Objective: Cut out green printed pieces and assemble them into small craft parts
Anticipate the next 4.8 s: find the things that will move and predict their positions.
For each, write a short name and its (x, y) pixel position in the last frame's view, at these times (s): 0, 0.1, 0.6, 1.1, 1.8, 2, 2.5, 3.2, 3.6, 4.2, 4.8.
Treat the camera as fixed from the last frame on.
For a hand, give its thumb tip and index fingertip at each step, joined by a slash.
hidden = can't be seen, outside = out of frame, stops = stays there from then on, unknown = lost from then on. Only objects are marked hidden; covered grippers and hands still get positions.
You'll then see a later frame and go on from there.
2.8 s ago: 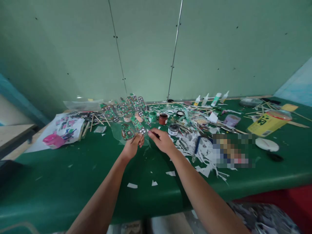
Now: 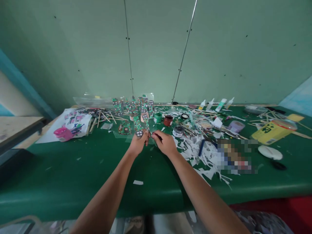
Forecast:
clear plastic sheet with green printed pieces: (134, 117) (133, 116) (136, 117) (142, 117) (143, 116) (143, 117) (143, 115) (149, 119) (150, 115) stops
small dark snips: (157, 136) (158, 135) (158, 136) (161, 133) (164, 130) (164, 130) (165, 130) (170, 128) (171, 128) stops
left hand: (150, 130)/(148, 137) (150, 130)/(148, 137) (150, 131)/(147, 138) (154, 134)/(150, 140) (154, 133)/(151, 140) (154, 133)/(151, 140) (153, 132)/(151, 139) (155, 137)/(152, 143) (153, 132)/(152, 136) (154, 133)/(150, 138) (154, 133)/(150, 139)
right hand: (153, 135)/(151, 137) (153, 134)/(152, 137) (153, 135)/(151, 137) (156, 131)/(154, 132) (160, 128)/(160, 131) (160, 127)/(160, 131) (161, 127)/(159, 129) (164, 125)/(169, 133) (165, 125)/(170, 133) (170, 124)/(171, 131) (168, 128)/(168, 130)

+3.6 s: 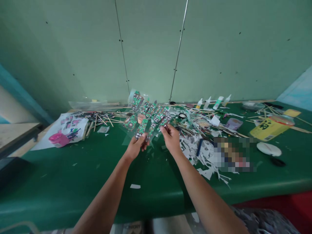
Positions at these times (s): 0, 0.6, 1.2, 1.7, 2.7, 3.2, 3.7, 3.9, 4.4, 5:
clear plastic sheet with green printed pieces: (145, 117) (145, 119) (146, 117) (145, 116) (146, 118) (143, 118) (141, 120) (140, 121) (139, 119) (133, 119)
small dark snips: (167, 129) (171, 128) (169, 129) (167, 129) (167, 129) (165, 131) (160, 133) (162, 133) (159, 134) (172, 128)
right hand: (161, 126)/(167, 134) (165, 125)/(167, 132) (164, 129)/(164, 131) (161, 127)/(166, 132) (162, 129)/(165, 134) (159, 130)/(160, 127) (154, 133)/(154, 134) (157, 133)/(156, 135) (153, 133)/(153, 132) (167, 124)/(169, 132)

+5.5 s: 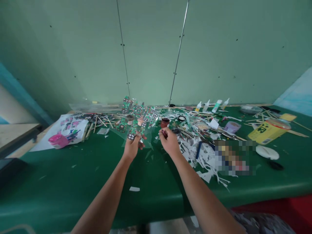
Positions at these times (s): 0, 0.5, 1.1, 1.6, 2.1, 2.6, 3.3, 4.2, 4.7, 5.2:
clear plastic sheet with green printed pieces: (136, 122) (141, 122) (142, 123) (143, 121) (145, 121) (145, 123) (146, 124) (148, 118) (147, 121) (126, 126)
small dark snips: (164, 134) (154, 138) (157, 133) (161, 129) (163, 130) (164, 128) (167, 127) hidden hidden (157, 139)
left hand: (143, 133)/(141, 136) (148, 135)/(145, 141) (152, 136)/(148, 139) (152, 136)/(148, 140) (153, 138)/(148, 140) (155, 138)/(152, 142) (158, 138)/(155, 142) (147, 136)/(141, 137) (146, 133)/(142, 134) (150, 137)/(148, 145)
right hand: (160, 133)/(160, 136) (152, 138)/(152, 140) (157, 132)/(156, 133) (160, 131)/(158, 133) (162, 131)/(160, 132) (163, 130)/(161, 130) (166, 127)/(165, 127) unknown

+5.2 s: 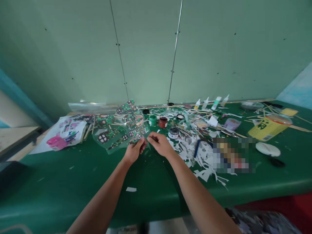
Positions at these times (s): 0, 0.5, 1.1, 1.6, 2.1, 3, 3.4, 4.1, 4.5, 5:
clear plastic sheet with green printed pieces: (122, 127) (120, 127) (123, 123) (135, 122) (130, 119) (134, 118) (133, 119) (129, 120) (132, 120) (134, 121)
small dark snips: (154, 138) (149, 138) (160, 133) (156, 135) (150, 141) stops
right hand: (148, 138)/(151, 143) (149, 138)/(148, 139) (155, 130)/(157, 138) (150, 133)/(155, 139) (146, 141)/(148, 145) stops

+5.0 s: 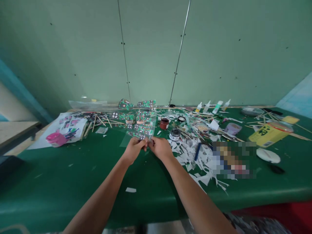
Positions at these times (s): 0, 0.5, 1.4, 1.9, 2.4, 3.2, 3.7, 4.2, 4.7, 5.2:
clear plastic sheet with green printed pieces: (136, 120) (134, 120) (128, 120) (124, 120) (126, 121) (126, 121) (126, 121) (128, 122) (130, 123) (134, 124)
right hand: (148, 143)/(149, 144) (149, 144)/(150, 146) (149, 142)/(149, 140) (148, 140)/(147, 139) (148, 139)/(146, 136) (148, 140)/(145, 139) (147, 141)/(144, 139) (148, 142)/(146, 141) (149, 142)/(146, 141) (149, 145)/(146, 147)

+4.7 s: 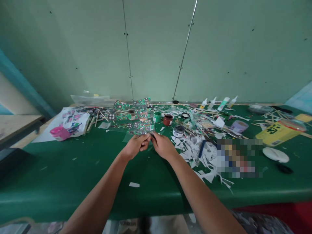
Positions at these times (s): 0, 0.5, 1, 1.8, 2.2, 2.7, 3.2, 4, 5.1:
clear plastic sheet with green printed pieces: (133, 118) (137, 119) (138, 116) (145, 113) (144, 115) (149, 116) (151, 115) (150, 114) (149, 118)
right hand: (152, 138)/(148, 136) (152, 141)/(148, 142) (153, 139)/(150, 139) (151, 138)/(150, 140) (152, 139)/(150, 142) (153, 138)/(152, 137) (152, 139)/(151, 139) (152, 139)/(151, 139) (153, 139)/(153, 141)

